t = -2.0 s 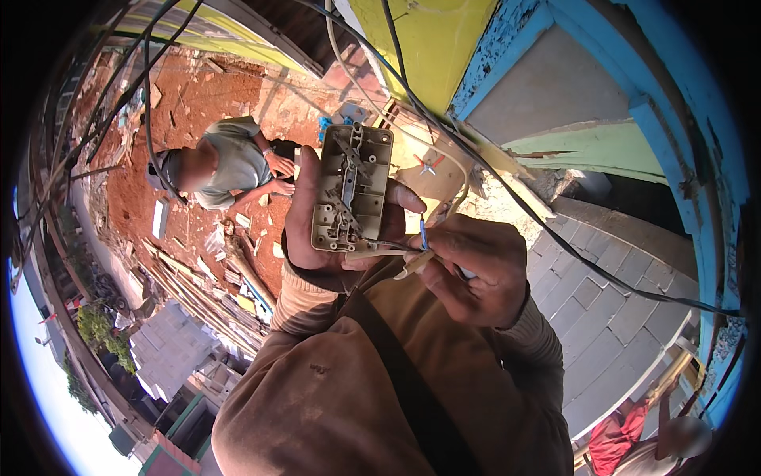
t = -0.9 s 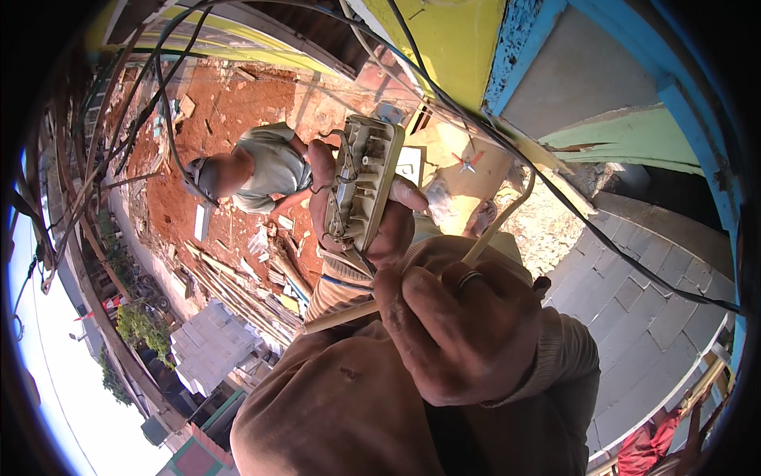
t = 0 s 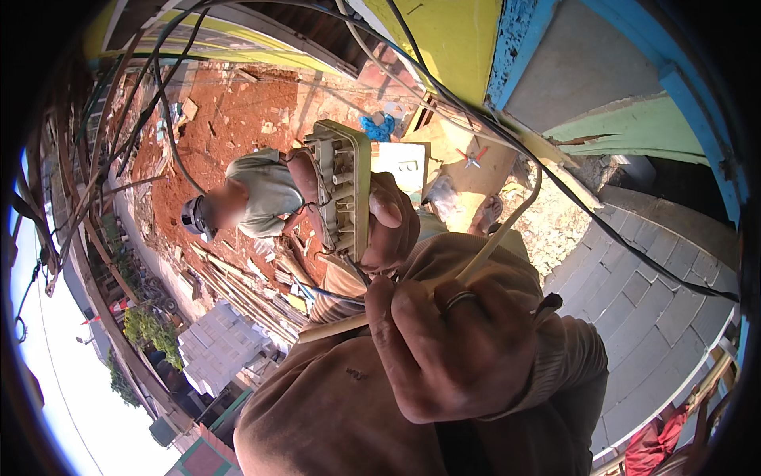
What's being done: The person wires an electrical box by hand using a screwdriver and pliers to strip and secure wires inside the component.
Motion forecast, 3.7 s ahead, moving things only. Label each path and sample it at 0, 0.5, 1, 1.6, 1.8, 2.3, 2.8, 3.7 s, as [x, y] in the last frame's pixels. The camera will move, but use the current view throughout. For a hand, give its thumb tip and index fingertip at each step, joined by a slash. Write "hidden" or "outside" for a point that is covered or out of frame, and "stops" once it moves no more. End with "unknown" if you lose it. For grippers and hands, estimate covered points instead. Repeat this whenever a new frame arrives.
beige electrical socket box: [340, 190] [337, 179] [335, 181] [330, 191] [343, 181] [435, 182] [430, 167] [451, 142]
white cable with stripped wires: [378, 315] [381, 309] [376, 305] [372, 306] [402, 280] [498, 232] [507, 206] [418, 169]
red-and-white handled screwdriver: hidden hidden hidden hidden hidden [514, 287] [547, 247] [657, 254]
left hand: [304, 167]/[365, 222] [299, 164]/[373, 192] [337, 214]/[378, 198] [277, 162]/[385, 207] [280, 168]/[396, 176] [378, 166]/[462, 163] [379, 173]/[430, 131] [405, 127]/[484, 129]
right hand: [402, 304]/[415, 291] [410, 300]/[420, 281] [406, 310]/[420, 288] [412, 312]/[403, 283] [424, 288]/[417, 258] [476, 238]/[494, 215] [500, 215]/[515, 208] [679, 285]/[681, 279]

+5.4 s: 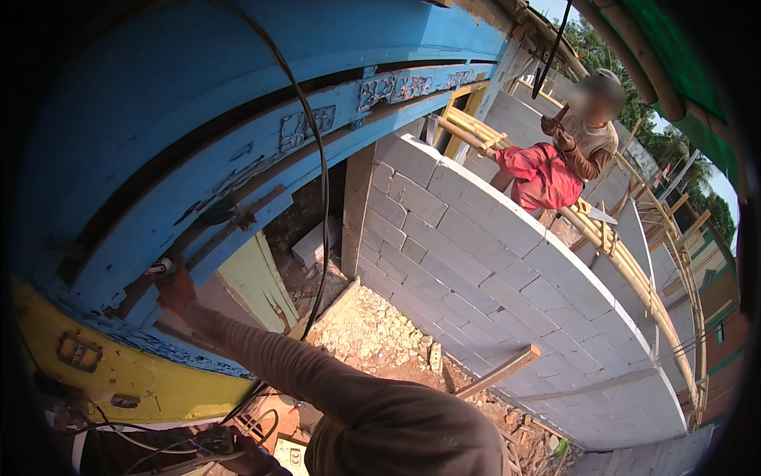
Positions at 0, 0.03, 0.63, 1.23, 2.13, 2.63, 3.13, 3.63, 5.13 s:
beige electrical socket box: [214, 441] [214, 441] [208, 420] [204, 420] [210, 422] [205, 424] [198, 420] [199, 416] hidden
white cable with stripped wires: [184, 450] [185, 449] [215, 423] [215, 408] [220, 394] [212, 391] [205, 395] [211, 394] [198, 351]
left hand: [232, 435]/[207, 425] [229, 437]/[210, 423] [197, 426]/[207, 409] [224, 410]/[216, 415] [201, 414]/[214, 401] [220, 399]/[204, 393] [209, 397]/[208, 396] [215, 394]/[213, 393] [212, 373]/[220, 372]
right hand: [156, 274]/[166, 259] [156, 275]/[167, 259] [199, 363]/[191, 343] [215, 434]/[196, 424] [234, 389]/[232, 387] [233, 395]/[233, 392] [240, 376]/[243, 375] [317, 287]/[319, 284] [444, 232]/[465, 215]

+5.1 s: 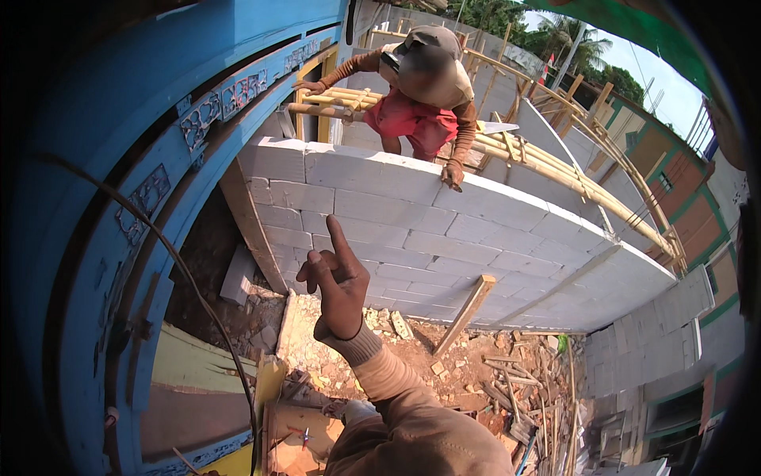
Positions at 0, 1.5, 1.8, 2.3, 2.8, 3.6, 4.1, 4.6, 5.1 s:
white cable with stripped wires: [187, 463] [186, 458] [188, 455] outside outside outside outside outside outside
teal-handled pliers: [119, 337] [119, 337] [119, 337] [119, 337] [122, 327] [154, 342] outside outside outside
left hand: [210, 475]/[215, 470] [206, 462]/[212, 458] [206, 461]/[213, 459] outside outside outside outside outside outside
right hand: [312, 256]/[331, 220] [253, 330]/[257, 285] [244, 368]/[236, 328] [224, 395]/[213, 380] [130, 350]/[123, 333] [160, 357]/[160, 336] [224, 474]/outside outside outside

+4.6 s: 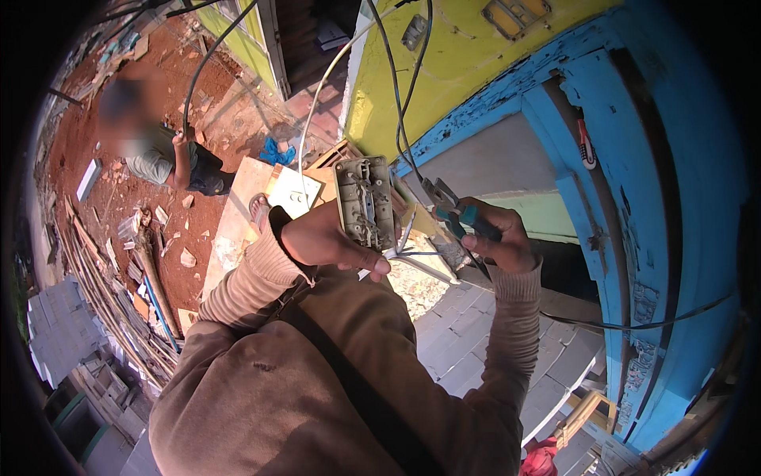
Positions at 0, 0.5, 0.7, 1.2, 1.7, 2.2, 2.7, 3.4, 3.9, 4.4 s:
beige electrical socket box: [365, 203] [369, 209] [371, 211] [374, 209] [368, 205] [372, 210] [376, 211] [378, 217] stops
white cable with stripped wires: [390, 253] [392, 262] [393, 263] [393, 262] [387, 256] [388, 263] [392, 264] [391, 270] stops
teal-handled pliers: [458, 214] [445, 222] [447, 223] [449, 223] [442, 223] [443, 230] [440, 227] [437, 229] [440, 231] [445, 240]
left hand: [384, 273]/[397, 235] [385, 280]/[398, 249] [387, 282]/[398, 254] [384, 280]/[400, 251] [383, 272]/[393, 246] [382, 279]/[393, 252] [384, 280]/[398, 257] [383, 286]/[379, 279] [385, 288]/[390, 273] [384, 286]/[384, 277]
right hand: [468, 243]/[452, 210] [454, 247]/[439, 222] [455, 251]/[445, 232] [456, 253]/[453, 239] [438, 242]/[431, 214] [430, 248]/[433, 222] [429, 243]/[427, 219] [431, 244]/[428, 213] [436, 245]/[427, 211] [432, 256]/[442, 235]

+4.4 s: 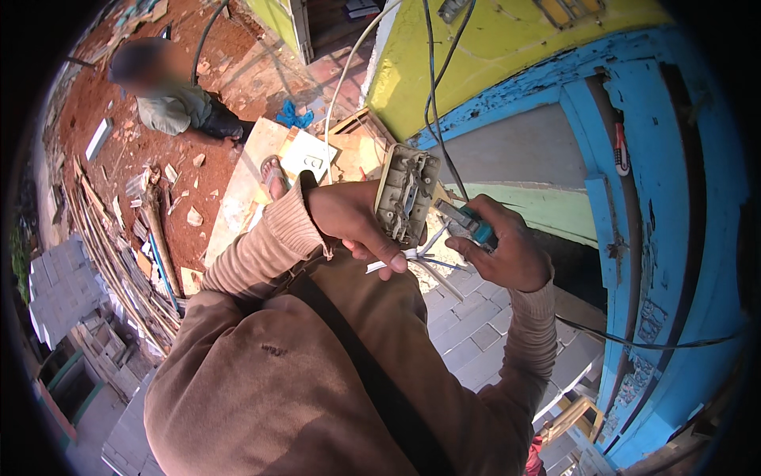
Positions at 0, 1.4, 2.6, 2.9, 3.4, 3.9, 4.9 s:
beige electrical socket box: [407, 195] [372, 159] [397, 167] stops
white cable with stripped wires: [410, 255] [384, 214] [412, 225] stops
teal-handled pliers: [471, 226] [450, 256] [468, 241] stops
left hand: [399, 269]/[400, 258] [377, 226]/[395, 190] [407, 238]/[412, 214] [409, 237]/[414, 211] [412, 238]/[418, 214] [412, 237]/[418, 209] [412, 239]/[417, 219]
right hand: [453, 241]/[466, 219] [436, 265]/[419, 264] [449, 267]/[450, 248] [447, 268]/[453, 247] [447, 267]/[457, 243] [447, 264]/[456, 239] [440, 257]/[444, 245]

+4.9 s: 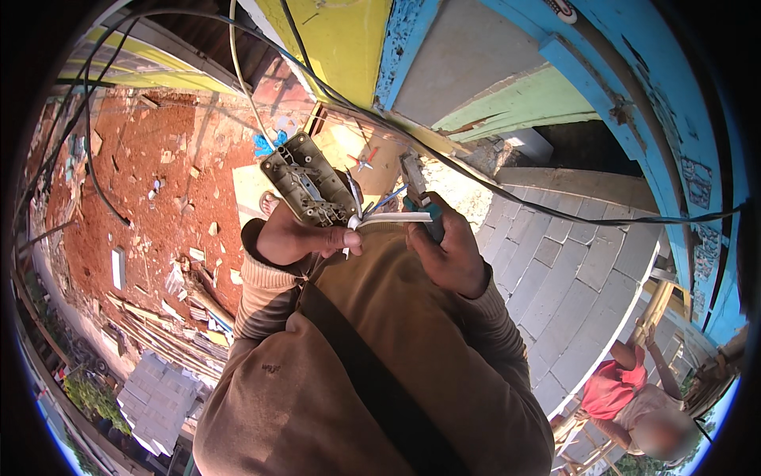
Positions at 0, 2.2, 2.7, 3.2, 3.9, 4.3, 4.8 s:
beige electrical socket box: [307, 181] [288, 179] [279, 187] [286, 181] [275, 175] [294, 156] [359, 151]
white cable with stripped wires: [356, 221] [328, 210] [324, 218] [334, 213] [326, 199] [352, 168] [417, 146]
teal-handled pliers: [422, 200] [645, 97] [622, 66] [612, 57] [627, 68] stops
left hand: [356, 238]/[353, 213] [324, 224]/[325, 184] [324, 231]/[323, 195] [335, 226]/[334, 206] [329, 215]/[326, 184] [360, 181]/[350, 154] [412, 189]/[412, 154]
right hand: [412, 229]/[410, 214] [600, 82]/[629, 94] [590, 55]/[618, 78] [601, 63]/[618, 61] [579, 85]/[582, 77] [389, 178]/[398, 150] [421, 153]/[425, 146]

